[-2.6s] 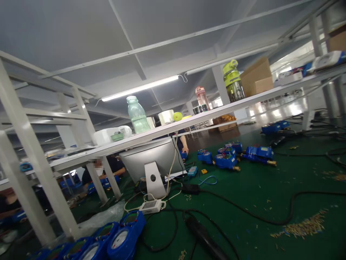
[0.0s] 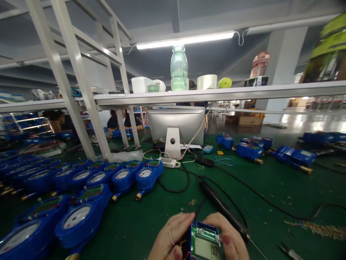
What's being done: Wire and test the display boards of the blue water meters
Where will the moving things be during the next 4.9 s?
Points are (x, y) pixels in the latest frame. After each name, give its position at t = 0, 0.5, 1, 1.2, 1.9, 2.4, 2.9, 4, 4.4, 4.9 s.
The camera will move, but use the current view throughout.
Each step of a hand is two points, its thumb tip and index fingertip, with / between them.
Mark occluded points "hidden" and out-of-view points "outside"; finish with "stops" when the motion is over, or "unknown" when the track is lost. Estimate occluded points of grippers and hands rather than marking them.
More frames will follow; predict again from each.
LCD display board in blue holder: (206, 244) (210, 248) (179, 218) (177, 218) (184, 224) (188, 228) (183, 241) (160, 226) (160, 231) (172, 218)
left hand: (183, 252)/(195, 219) outside/(197, 223) (173, 221)/(165, 204) (170, 223)/(162, 207) (180, 233)/(162, 215) (189, 240)/(169, 210) (191, 256)/(185, 258) (166, 235)/(160, 231) (164, 240)/(158, 249) (177, 231)/(172, 205)
right hand: (226, 239)/(204, 230) (230, 250)/(214, 227) (235, 237)/(215, 215) (228, 235)/(212, 224) outside/(206, 248) (212, 251)/(209, 255) outside (211, 227)/(207, 227) (209, 228)/(205, 226) (208, 242)/(204, 237)

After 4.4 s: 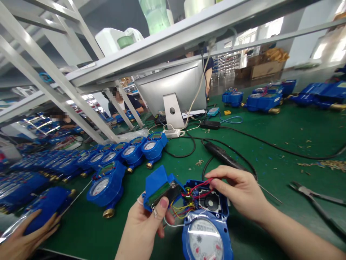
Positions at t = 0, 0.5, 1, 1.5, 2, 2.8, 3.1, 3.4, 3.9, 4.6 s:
LCD display board in blue holder: (162, 189) (172, 178) (177, 173) (174, 180) (177, 184) (184, 191) (184, 192) (183, 187) (175, 176) (171, 176)
left hand: (166, 196)/(164, 202) (176, 188)/(172, 167) (186, 179)/(187, 170) (185, 185)/(189, 177) (192, 191)/(190, 179) (203, 195)/(200, 185) (203, 195)/(200, 184) (197, 192)/(195, 177) (175, 184)/(185, 175) (173, 181)/(183, 177)
right hand: (211, 180)/(207, 180) (209, 192)/(205, 189) (211, 185)/(206, 187) (200, 198)/(204, 203) (204, 192)/(200, 195) (220, 190)/(215, 194) (219, 193)/(215, 194) (218, 186)/(212, 188) (215, 185)/(208, 186) (208, 189)/(203, 195)

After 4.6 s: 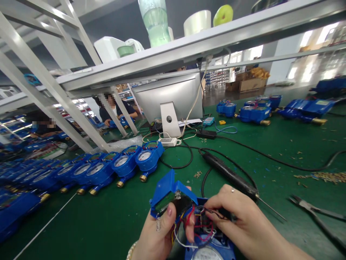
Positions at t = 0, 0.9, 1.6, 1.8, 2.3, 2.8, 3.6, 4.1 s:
LCD display board in blue holder: (171, 195) (179, 200) (180, 203) (180, 203) (181, 203) (183, 204) (184, 204) (187, 204)
left hand: (175, 203)/(185, 196) (184, 200)/(195, 223) (182, 200)/(194, 219) (184, 204)/(194, 219) (188, 208)/(192, 216) (189, 208)/(190, 212) (191, 206)/(189, 211) (196, 213)/(191, 206)
right hand: (212, 209)/(207, 218) (209, 212)/(199, 233) (206, 214)/(204, 239) (207, 215)/(205, 237) (212, 218)/(218, 231) (214, 211)/(219, 225) (215, 212)/(213, 213) (215, 204)/(217, 214)

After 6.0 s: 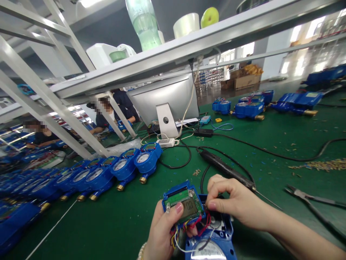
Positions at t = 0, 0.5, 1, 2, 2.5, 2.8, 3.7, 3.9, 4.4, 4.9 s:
LCD display board in blue holder: (183, 204) (181, 204) (181, 204) (181, 204) (180, 204) (181, 204) (180, 204) stops
left hand: (181, 202)/(184, 204) (180, 200)/(185, 203) (179, 199)/(185, 203) (179, 200)/(183, 202) (179, 200)/(183, 202) (178, 200)/(185, 201) (179, 200)/(184, 201) (179, 200)/(182, 201) (176, 198)/(175, 203) (179, 203)/(181, 203)
right hand: (205, 203)/(211, 210) (205, 203)/(211, 210) (205, 204)/(210, 211) (205, 204)/(211, 211) (205, 203)/(211, 211) (206, 205)/(212, 214) (204, 204)/(212, 212) (206, 203)/(212, 211) (210, 204)/(203, 198) (212, 207)/(207, 211)

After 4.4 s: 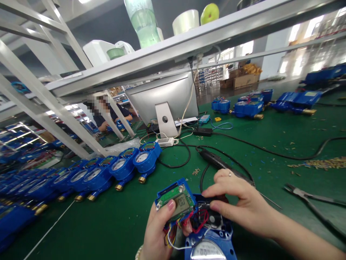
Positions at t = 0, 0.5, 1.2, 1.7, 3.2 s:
left hand: (176, 198)/(175, 203) (178, 203)/(180, 203) (181, 208)/(188, 219) (179, 207)/(186, 210) (187, 222)/(193, 212)
right hand: (210, 204)/(203, 198) (212, 207)/(207, 211) (213, 191)/(211, 197) (214, 199)/(208, 191) (188, 206)/(195, 212)

